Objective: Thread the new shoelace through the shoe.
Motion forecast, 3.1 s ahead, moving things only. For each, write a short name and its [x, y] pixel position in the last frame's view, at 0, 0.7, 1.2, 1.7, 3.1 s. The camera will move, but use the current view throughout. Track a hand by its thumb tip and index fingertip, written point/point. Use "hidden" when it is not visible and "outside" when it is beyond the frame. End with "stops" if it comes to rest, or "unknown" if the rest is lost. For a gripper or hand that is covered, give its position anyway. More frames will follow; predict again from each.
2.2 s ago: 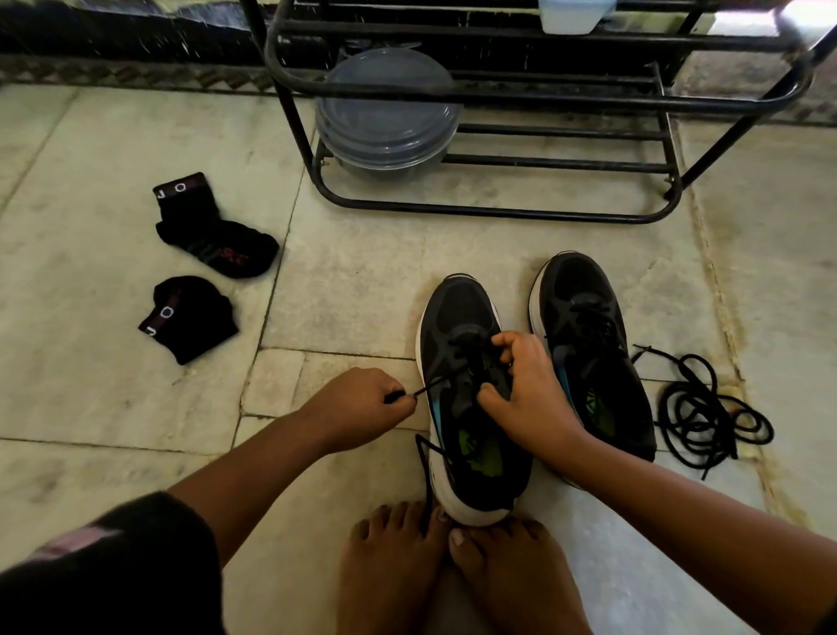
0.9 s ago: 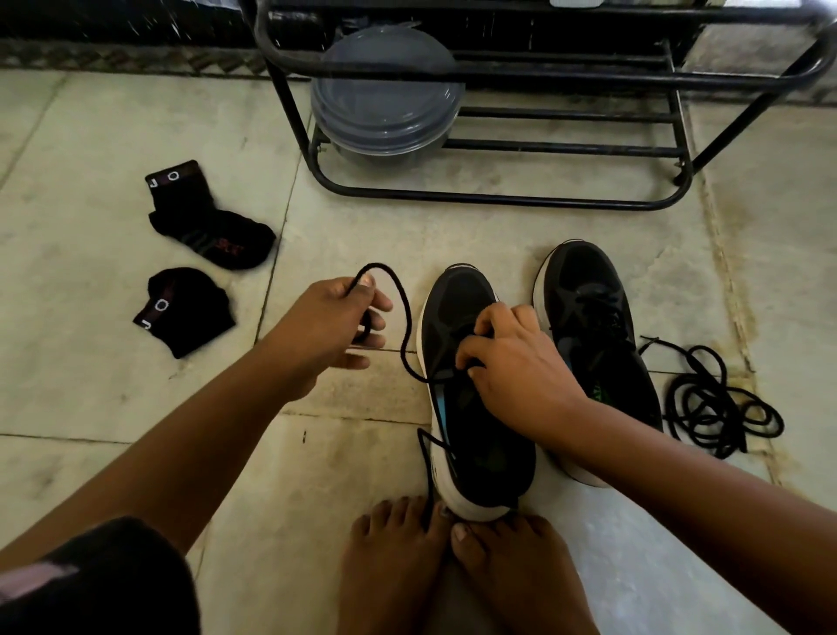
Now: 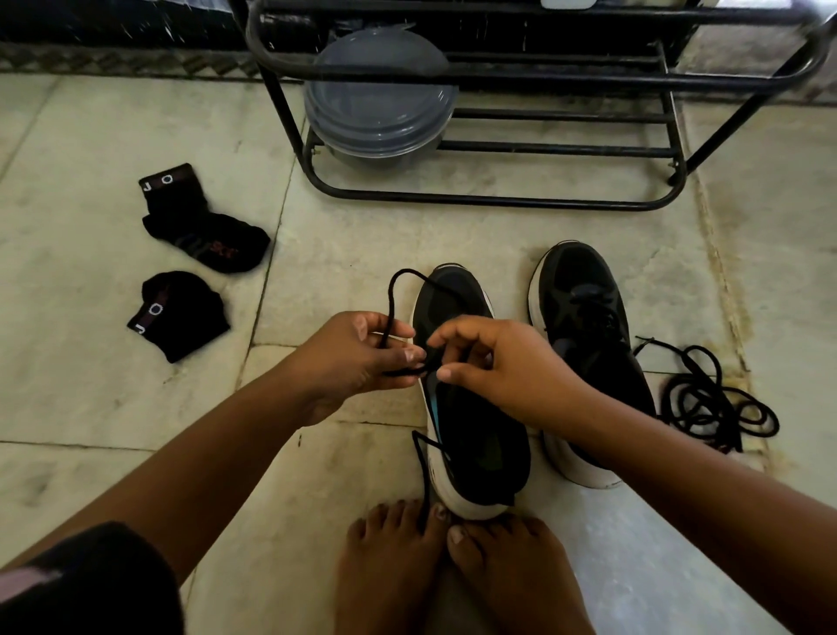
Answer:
black shoelace: [412, 360] [419, 364] [445, 358] [429, 349] [455, 355]
left hand: [418, 354]/[415, 335] [429, 348]/[421, 328] [450, 355]/[458, 361] [430, 342]/[436, 343] [458, 358]/[455, 359]
right hand: [434, 366]/[423, 344] [470, 547]/[465, 527] unknown

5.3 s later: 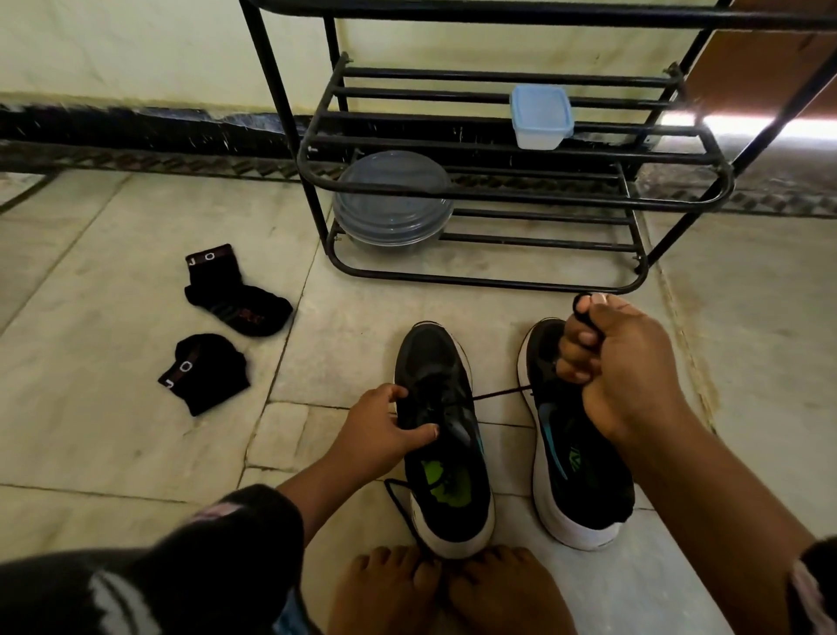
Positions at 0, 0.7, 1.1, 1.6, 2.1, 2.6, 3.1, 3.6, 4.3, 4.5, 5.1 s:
black shoelace: [481, 397] [416, 415] [415, 425] [450, 409] [468, 380] [445, 374] [426, 382] [452, 375] [464, 383] [460, 366] [436, 380]
left hand: [439, 424]/[407, 384] [327, 365]/[322, 390] [362, 424]/[352, 431] [361, 409]/[370, 396] [455, 354]/[463, 372] [368, 336]/[380, 341] [370, 343]/[385, 346] [432, 318]/[443, 337] [461, 370]/[482, 372] [432, 324]/[450, 324] [419, 327]/[435, 327]
right hand: [462, 574]/[457, 598] [462, 395]/[463, 419] [441, 450]/[434, 458] [489, 358]/[468, 353] [483, 358]/[477, 350] [516, 405]/[496, 401] [487, 436]/[490, 431] [475, 394]/[469, 407] [475, 375]/[461, 358] [491, 382]/[484, 393] [475, 387]/[482, 341]

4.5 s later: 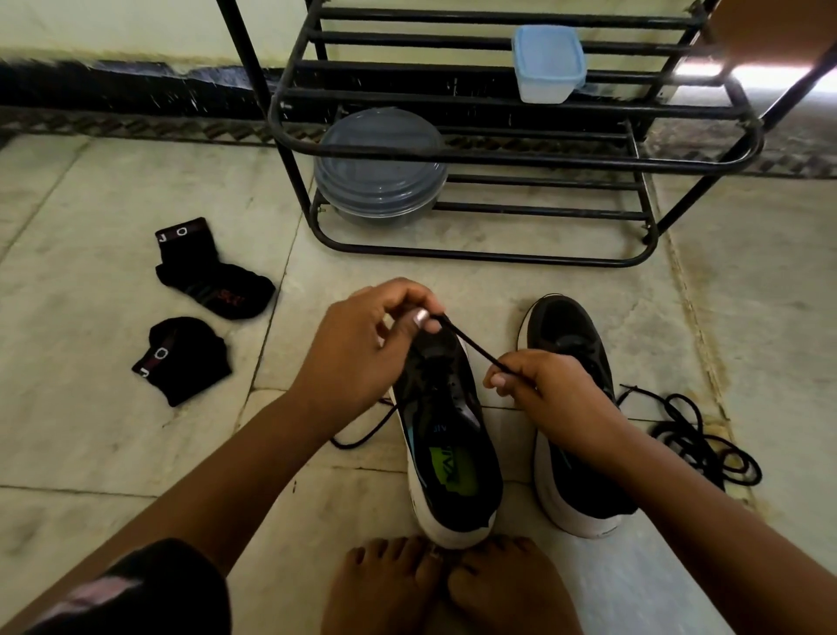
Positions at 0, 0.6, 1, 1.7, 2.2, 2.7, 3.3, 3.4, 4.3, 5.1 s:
black shoelace: [458, 354] [432, 371] [449, 365] [458, 359] [462, 360] [456, 357] stops
left hand: [426, 309]/[446, 309] [411, 312]/[430, 312] [427, 326]/[438, 315] [430, 342]/[437, 336] [443, 397]/[443, 377] [435, 372]/[428, 368] [414, 339]/[418, 347] [414, 339]/[417, 344] [445, 387]/[450, 369] [445, 386]/[455, 376]
right hand: [492, 369]/[484, 380] [474, 374]/[481, 323] [480, 365]/[481, 372] [482, 374]/[474, 374] [465, 354]/[464, 362] [478, 463]/[476, 473] [494, 352]/[488, 362] [489, 354]/[481, 364] [471, 359]/[468, 368] [456, 371]/[461, 375]

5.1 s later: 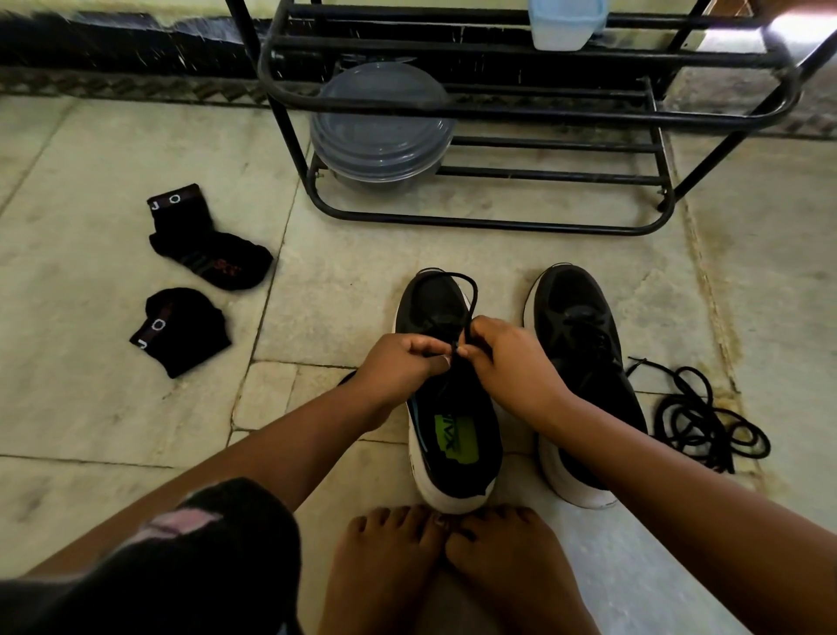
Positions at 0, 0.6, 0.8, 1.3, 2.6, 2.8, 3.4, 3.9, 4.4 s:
black shoelace: [458, 334] [453, 344] [420, 363] [412, 338] [387, 353] [431, 357] [441, 359] [439, 357] [463, 386]
left hand: [449, 358]/[459, 347] [386, 319]/[390, 323] [359, 300]/[362, 307] [375, 301]/[399, 315] [321, 299]/[326, 304] [328, 296]/[347, 297] [422, 280]/[444, 301] [397, 282]/[418, 298] [462, 372]/[488, 353]
right hand: [460, 342]/[465, 347] [479, 399]/[467, 338] [483, 397]/[471, 337] [478, 398]/[467, 337] [436, 385]/[461, 396] [517, 455]/[573, 458] [427, 417]/[412, 404] [452, 372]/[441, 402] [457, 356]/[464, 411]

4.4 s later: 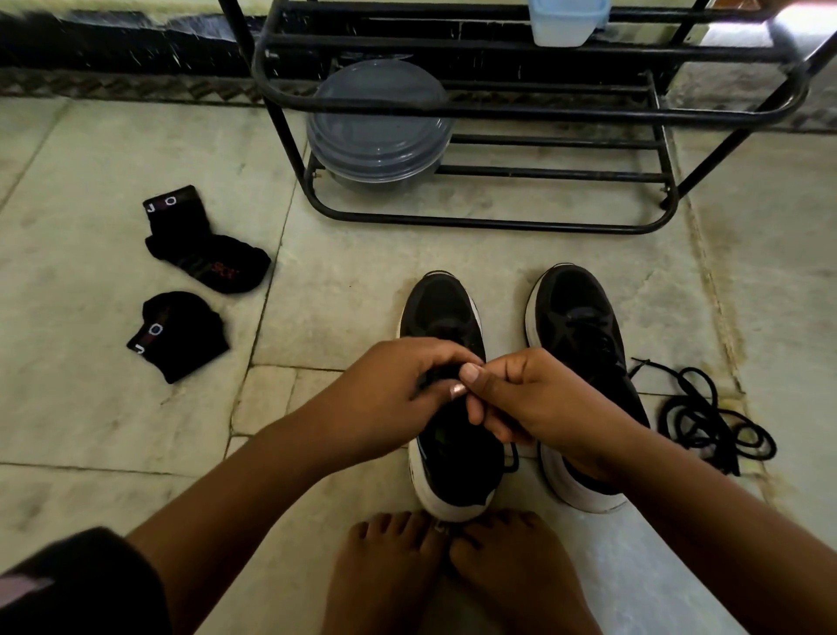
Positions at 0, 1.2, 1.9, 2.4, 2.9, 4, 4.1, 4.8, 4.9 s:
black shoelace: [464, 393] [453, 382] [448, 385] [446, 382] [441, 382] [476, 388] [480, 389] [434, 398] [427, 401]
left hand: [463, 378]/[490, 359] [425, 364]/[432, 365] [436, 367]/[438, 366] [443, 389]/[442, 360] [437, 387]/[435, 357] [441, 400]/[403, 325] [443, 401]/[405, 328] [362, 364]/[352, 394] [342, 379]/[327, 405]
right hand: [458, 362]/[466, 418] [469, 374]/[460, 375] [457, 390]/[439, 379] [443, 394]/[442, 366] [439, 369]/[439, 371] unknown

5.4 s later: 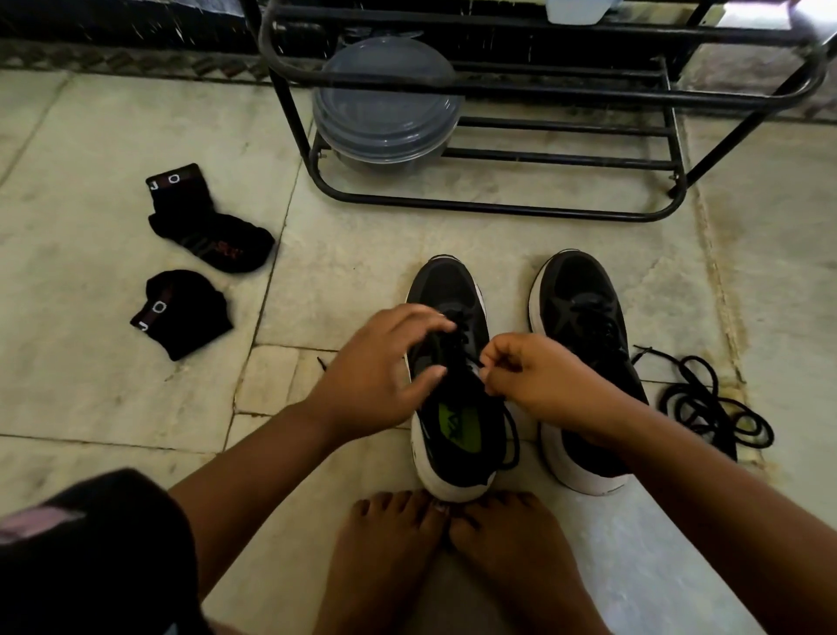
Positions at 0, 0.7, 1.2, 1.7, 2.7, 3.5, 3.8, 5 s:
black shoelace: [468, 373] [457, 353] [458, 350] [463, 342] [458, 334] [444, 334] [415, 334] hidden
left hand: [445, 367]/[452, 325] [385, 310]/[392, 320] [391, 310]/[403, 310] [463, 369]/[462, 382] [446, 353]/[461, 351] [420, 308]/[428, 303] [402, 472]/[419, 471] unknown
right hand: [474, 365]/[477, 377] [483, 528]/[485, 525] [532, 398]/[524, 411] [475, 345]/[471, 345] [464, 334]/[464, 334] [482, 387]/[481, 347] [483, 387]/[481, 346] [485, 398]/[477, 355]

